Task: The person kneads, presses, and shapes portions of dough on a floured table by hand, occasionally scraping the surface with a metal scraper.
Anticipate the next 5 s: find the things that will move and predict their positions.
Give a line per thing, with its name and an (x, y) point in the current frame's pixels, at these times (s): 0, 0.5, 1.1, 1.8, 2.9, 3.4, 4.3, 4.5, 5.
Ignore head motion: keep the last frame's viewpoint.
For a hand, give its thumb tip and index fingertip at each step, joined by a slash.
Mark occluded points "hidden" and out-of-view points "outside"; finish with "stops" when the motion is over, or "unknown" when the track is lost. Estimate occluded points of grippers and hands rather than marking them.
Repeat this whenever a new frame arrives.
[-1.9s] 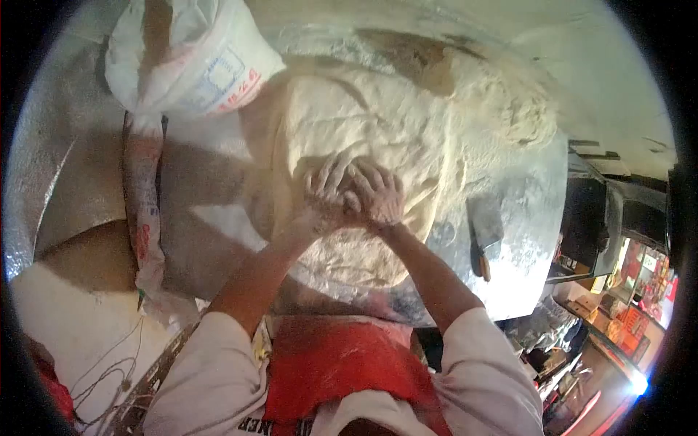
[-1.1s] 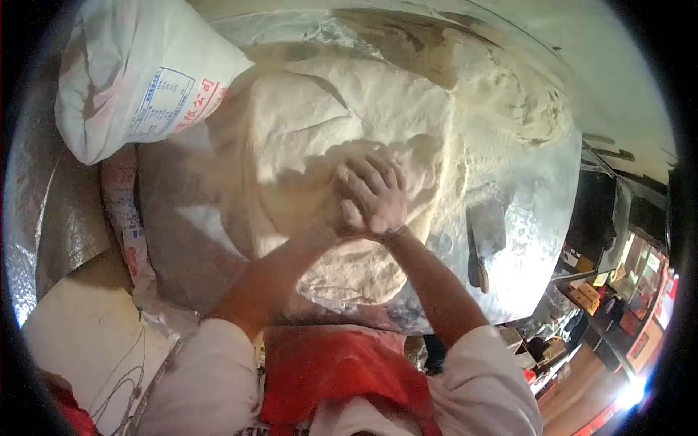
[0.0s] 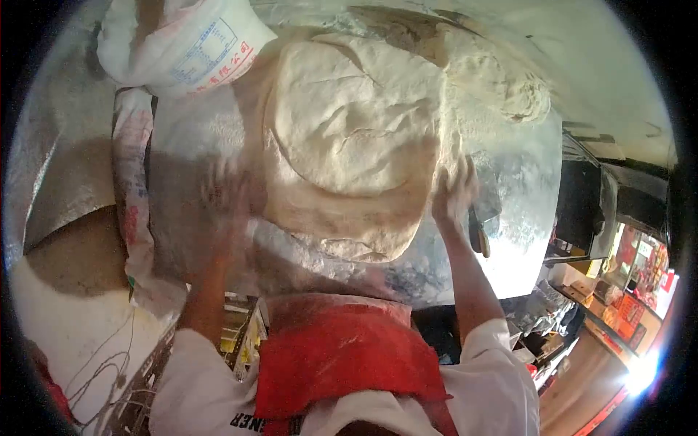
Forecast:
large smooth slab of dough: (354, 147) (356, 154) (367, 85) (366, 95) stops
metal cleaver-style scraper with wooden handle: (483, 213) (483, 213) (483, 213) (483, 213) (483, 213) (483, 213) (423, 226) (477, 212) (467, 153)
left hand: (247, 175)/(251, 152) (290, 213)/(293, 197) (299, 60)/(313, 60) (333, 117)/(328, 79) (360, 75)/(356, 55) (328, 109)/(322, 74) (328, 274)/(321, 238) (350, 229)/(339, 191) (426, 152)/(460, 142)
right hand: (436, 171)/(456, 153) (412, 217)/(406, 214) (464, 92)/(445, 91) (392, 136)/(405, 99) (325, 66)/(328, 49) (400, 112)/(413, 82) (433, 262)/(438, 250) (474, 240)/(470, 238) (480, 179)/(479, 178)

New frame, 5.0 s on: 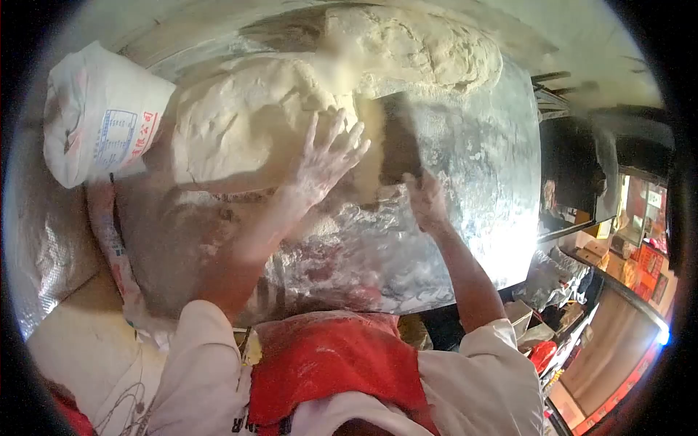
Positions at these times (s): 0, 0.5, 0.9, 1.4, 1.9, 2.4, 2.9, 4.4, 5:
metal cleaver-style scraper with wooden handle: (399, 145) (425, 169) (439, 172) (454, 148) (456, 202) (413, 237) (348, 256) (221, 275) (226, 323)
left hand: (335, 163)/(369, 141) (306, 100)/(310, 73) (259, 86)/(262, 61) (256, 87)/(262, 69) (260, 85)/(265, 68) (206, 216)/(183, 180) (195, 307)/(176, 294) (230, 351)/(231, 344) (234, 353)/(235, 347)
right hand: (413, 175)/(418, 170) (414, 196)/(418, 196) (424, 189)/(422, 188) (434, 160)/(432, 166) (433, 224)/(433, 222) (387, 262)/(387, 259) (340, 290)/(349, 279) (254, 305)/(239, 293) (242, 334)/(232, 331)

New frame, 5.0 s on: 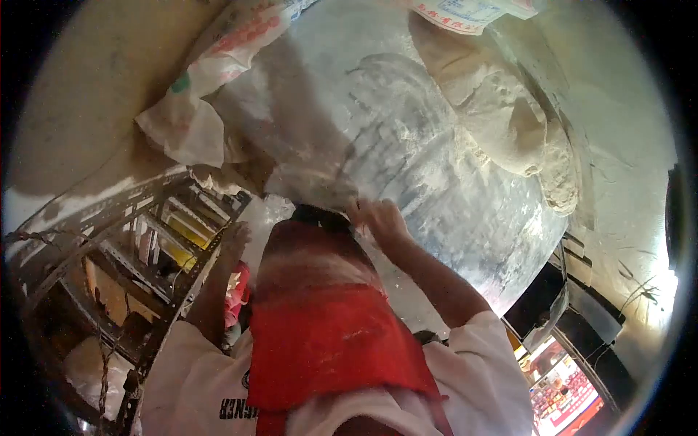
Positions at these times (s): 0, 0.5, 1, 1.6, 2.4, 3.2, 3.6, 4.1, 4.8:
large smooth slab of dough: (496, 111) (496, 111) (496, 111) (496, 111) (487, 120) (475, 132) (474, 136) (469, 132) (487, 135)
metal cleaver-style scraper with wooden handle: (316, 192) (409, 98) (444, 180) (484, 230) stops
left hand: (244, 226)/(246, 222) (230, 232)/(238, 226) (297, 186)/(303, 178) (481, 125)/(486, 108) (533, 115)/(529, 100) (509, 135)/(502, 116) (514, 114)/(499, 89) (482, 137)/(504, 120) (490, 146)/(513, 141)
right hand: (362, 218)/(355, 207) (412, 130)/(416, 120) (453, 224)/(459, 218) (518, 199)/(529, 194) (530, 153)/(531, 157) (479, 219)/(468, 218) (500, 155)/(510, 156) (499, 159)/(514, 162) (536, 162)/(552, 156)

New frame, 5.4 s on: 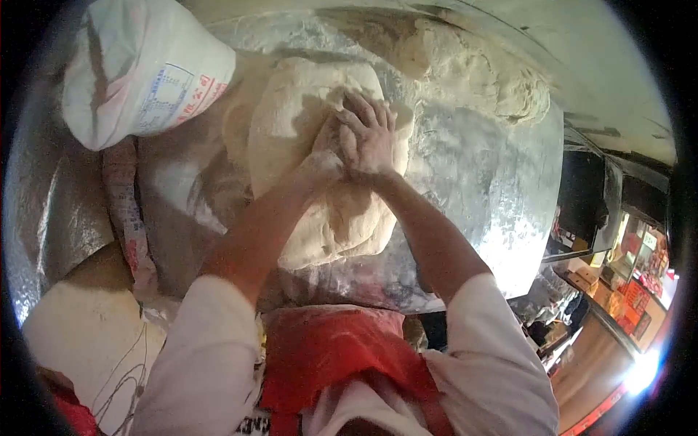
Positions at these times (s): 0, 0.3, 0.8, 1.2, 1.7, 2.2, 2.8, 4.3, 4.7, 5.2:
large smooth slab of dough: (325, 161) (324, 163) (325, 164) (325, 167) (318, 171) (333, 162) (337, 154) (328, 156) stops
left hand: (366, 156)/(365, 125) (359, 203)/(359, 172) (356, 221)/(354, 202) (327, 205)/(322, 187) (304, 134)/(310, 122) (328, 133)/(325, 120) (327, 221)/(323, 209) (288, 111)/(272, 73) (271, 133)/(252, 96) (234, 138)/(230, 125)
right hand: (339, 145)/(338, 118) (343, 200)/(336, 174) (334, 239)/(322, 217) (290, 209)/(288, 193) (270, 128)/(282, 117) (286, 113)/(288, 99) (288, 214)/(296, 204) (346, 198)/(360, 165) stops

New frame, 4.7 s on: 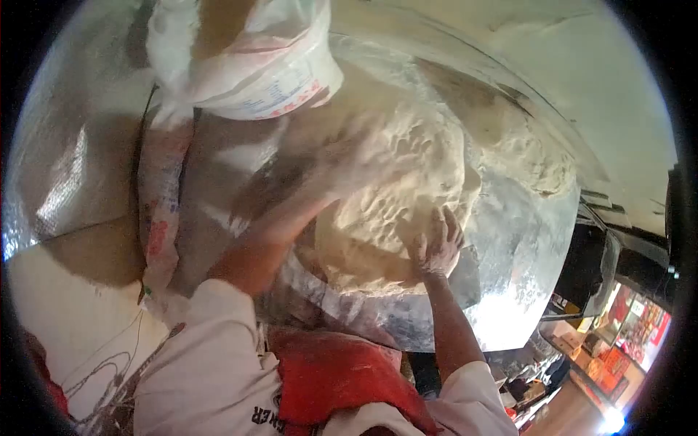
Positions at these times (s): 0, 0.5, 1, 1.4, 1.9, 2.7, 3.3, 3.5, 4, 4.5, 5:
left hand: (380, 159)/(370, 119) (327, 150)/(324, 136) (302, 167)/(301, 146) (287, 226)/(281, 216) (278, 269)/(270, 257) (273, 270)/(254, 251) (232, 180)/(223, 166) (299, 145)/(291, 131) (360, 209)/(338, 171) (457, 153)/(459, 138) (447, 157)/(445, 150)
right hand: (419, 233)/(436, 209) (421, 230)/(438, 208) (419, 232)/(437, 208) (415, 234)/(435, 208) (420, 232)/(439, 209) (418, 233)/(436, 210) (420, 232)/(440, 207) (418, 233)/(437, 209) (419, 235)/(438, 211) (448, 148)/(458, 126) (442, 157)/(449, 140)

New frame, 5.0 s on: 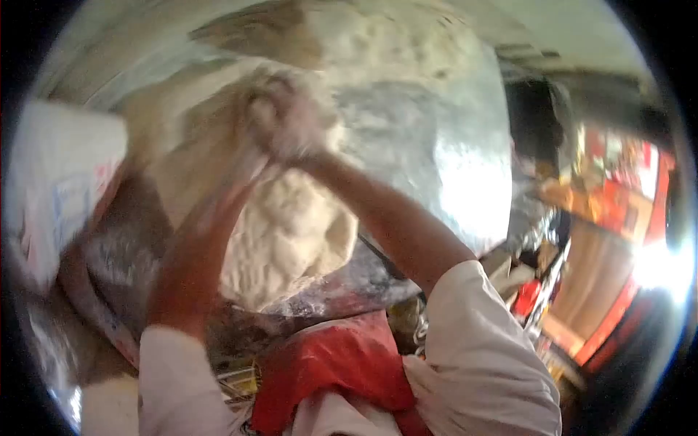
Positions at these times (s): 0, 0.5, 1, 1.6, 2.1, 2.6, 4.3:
large smooth slab of dough: (267, 180) (250, 179) (251, 185) (259, 184) (260, 175) (262, 174) (252, 169)
left hand: (278, 110)/(277, 100) (282, 175)/(283, 164) (283, 211)/(284, 198) (220, 175)/(222, 160) (234, 209)/(238, 197) (264, 257)/(263, 246) (290, 235)/(298, 221)
right hand: (256, 126)/(256, 98) (276, 194)/(272, 162) (286, 252)/(276, 221) (193, 193)/(193, 178) (204, 233)/(204, 217) (233, 279)/(228, 262) (276, 252)/(272, 232)

